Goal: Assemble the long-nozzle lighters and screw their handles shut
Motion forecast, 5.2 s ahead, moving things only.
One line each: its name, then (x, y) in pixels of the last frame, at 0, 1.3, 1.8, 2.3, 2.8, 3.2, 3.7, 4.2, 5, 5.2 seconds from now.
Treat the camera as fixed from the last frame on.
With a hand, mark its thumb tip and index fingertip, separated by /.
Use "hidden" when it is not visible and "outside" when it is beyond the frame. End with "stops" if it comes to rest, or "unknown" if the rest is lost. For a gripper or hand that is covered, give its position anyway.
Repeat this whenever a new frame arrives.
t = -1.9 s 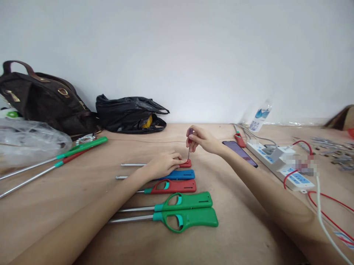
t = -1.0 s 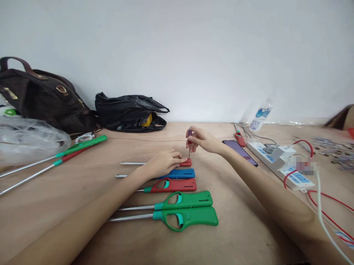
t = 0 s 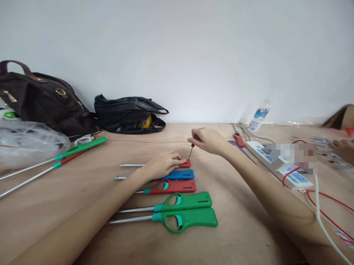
right hand: (189, 139)/(194, 141) (189, 141)/(194, 142) (190, 142)/(191, 142) (191, 145)/(194, 144) (188, 145)/(190, 145) (188, 144)/(187, 142) (187, 144)/(191, 145) (184, 141)/(189, 143) stops

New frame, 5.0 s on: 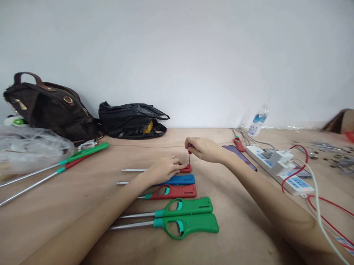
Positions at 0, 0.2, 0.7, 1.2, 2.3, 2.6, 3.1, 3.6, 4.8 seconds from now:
right hand: (188, 148)/(187, 149) (186, 147)/(189, 148) (186, 146)/(184, 149) (187, 145)/(188, 148) (186, 148)/(188, 151) (185, 148)/(179, 150) (185, 152)/(187, 153) (180, 153)/(189, 151) (189, 147)/(186, 146)

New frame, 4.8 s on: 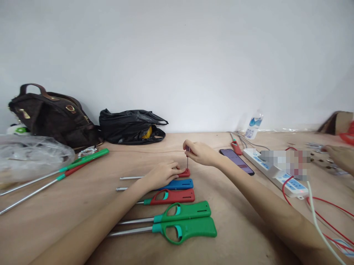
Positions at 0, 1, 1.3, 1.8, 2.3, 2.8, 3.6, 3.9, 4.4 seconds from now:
small purple and red screwdriver: (188, 155) (189, 150) (201, 155) (203, 168) stops
red long-nozzle lighter: (183, 174) (183, 174) (183, 174) (183, 174) (183, 174) (170, 167) (183, 161) stops
blue long-nozzle lighter: (173, 185) (173, 185) (173, 185) (173, 185) (173, 185) (171, 176) (184, 169) stops
red long-nozzle lighter: (168, 197) (168, 197) (168, 197) (168, 197) (168, 197) (177, 182) (179, 177) stops
green long-nozzle lighter: (181, 211) (181, 211) (181, 211) (181, 211) (181, 211) (180, 196) (183, 188) (183, 185) (184, 187)
green long-nozzle lighter: (183, 229) (183, 229) (183, 229) (183, 229) (183, 229) (180, 211) (184, 200) (183, 196) (183, 201)
left hand: (178, 175)/(185, 173) (177, 175)/(185, 173) (177, 175)/(184, 174) (178, 176)/(185, 172) (190, 246)/(191, 188) (181, 242)/(186, 180) (183, 204)/(187, 168) (183, 198)/(186, 167) (183, 183)/(187, 172)
right hand: (187, 152)/(185, 151) (186, 146)/(190, 146) (205, 154)/(203, 152) (198, 163)/(207, 167) (196, 154)/(199, 156) (196, 154)/(199, 157) (196, 153)/(198, 156) (197, 154)/(198, 156) (198, 165)/(206, 168)

